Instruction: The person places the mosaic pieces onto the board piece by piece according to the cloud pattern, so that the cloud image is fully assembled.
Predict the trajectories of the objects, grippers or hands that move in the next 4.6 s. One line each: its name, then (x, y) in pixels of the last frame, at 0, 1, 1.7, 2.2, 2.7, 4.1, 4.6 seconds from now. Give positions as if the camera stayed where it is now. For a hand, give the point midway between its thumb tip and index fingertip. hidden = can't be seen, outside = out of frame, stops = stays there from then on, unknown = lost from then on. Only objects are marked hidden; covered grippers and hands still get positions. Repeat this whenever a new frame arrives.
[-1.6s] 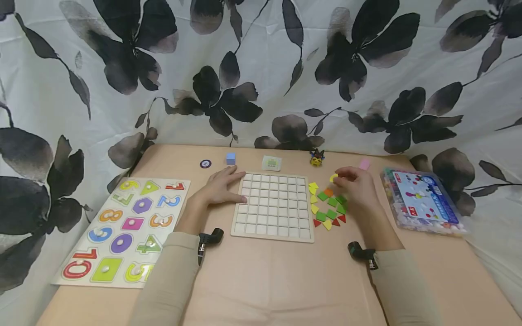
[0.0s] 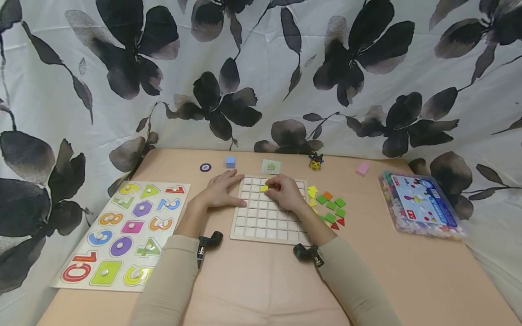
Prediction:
orange square mosaic piece: (327, 196) (327, 196) (327, 196) (327, 196) (327, 195) (309, 173) (291, 172)
right hand: (263, 188) (288, 172) (323, 174) (326, 192) (326, 195) (309, 174) (293, 172)

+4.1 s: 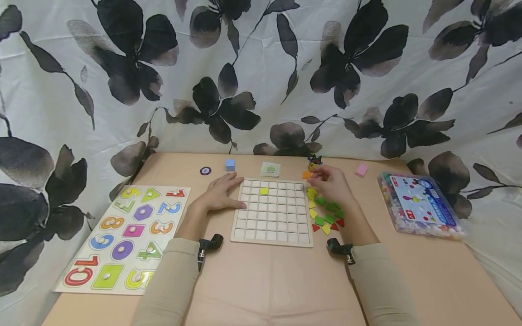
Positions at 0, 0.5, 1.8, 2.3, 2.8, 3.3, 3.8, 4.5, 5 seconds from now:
orange square mosaic piece: (308, 175) (290, 174) (274, 191) stops
right hand: (308, 175) (291, 174) (274, 191) (273, 191) (280, 180) (297, 174) (310, 182) (312, 189) (312, 189)

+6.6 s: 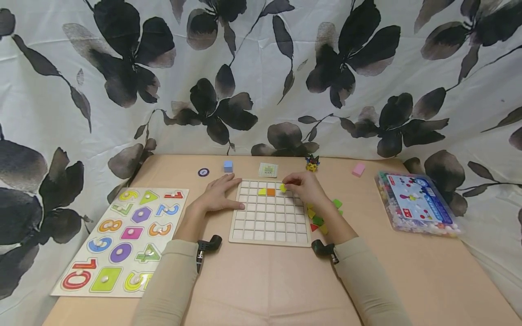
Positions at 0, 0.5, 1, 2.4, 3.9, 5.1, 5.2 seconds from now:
yellow mosaic piece: (309, 196) (309, 196) (309, 196) (309, 196) (306, 187) (257, 190) (255, 192)
right hand: (283, 185) (279, 188) (277, 192) (308, 188) (305, 184) (255, 191) (253, 192)

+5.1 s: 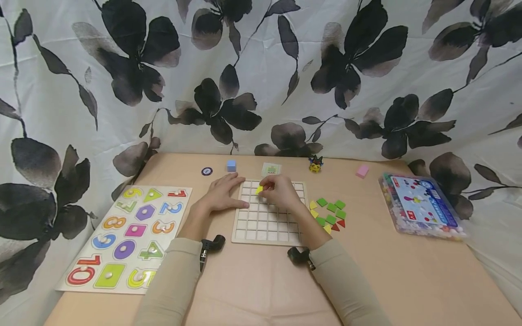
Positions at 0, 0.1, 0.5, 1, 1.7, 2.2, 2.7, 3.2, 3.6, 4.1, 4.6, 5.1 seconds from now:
yellow mosaic piece: (259, 189) (258, 192) (254, 197) stops
green square mosaic piece: (322, 202) (322, 202) (322, 202) (322, 202) (322, 202) (322, 202) (322, 202) (322, 202) (322, 202) (322, 200) (320, 197) (312, 180)
right hand: (257, 190) (256, 192) (253, 197) (253, 200) (256, 193) (283, 180) (308, 176) (320, 190) (319, 200) (317, 201) (318, 197) (311, 180)

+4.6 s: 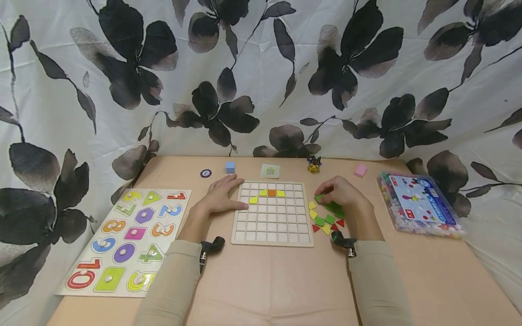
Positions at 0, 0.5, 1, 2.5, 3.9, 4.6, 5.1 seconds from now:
green square mosaic piece: (319, 197) (311, 181) (292, 180) (263, 198) stops
right hand: (316, 197) (309, 180) (289, 181) (260, 201) (299, 175) (330, 186) (336, 201)

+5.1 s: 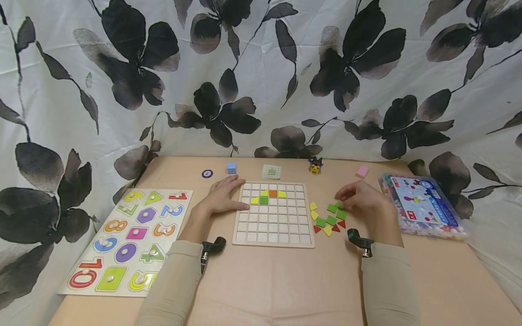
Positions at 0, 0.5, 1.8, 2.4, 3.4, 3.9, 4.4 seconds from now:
green square mosaic piece: (340, 205) (340, 204) (315, 185) (293, 180) (271, 199) stops
right hand: (337, 202) (339, 205) (316, 186) (293, 180) (270, 201) (271, 203) (273, 198)

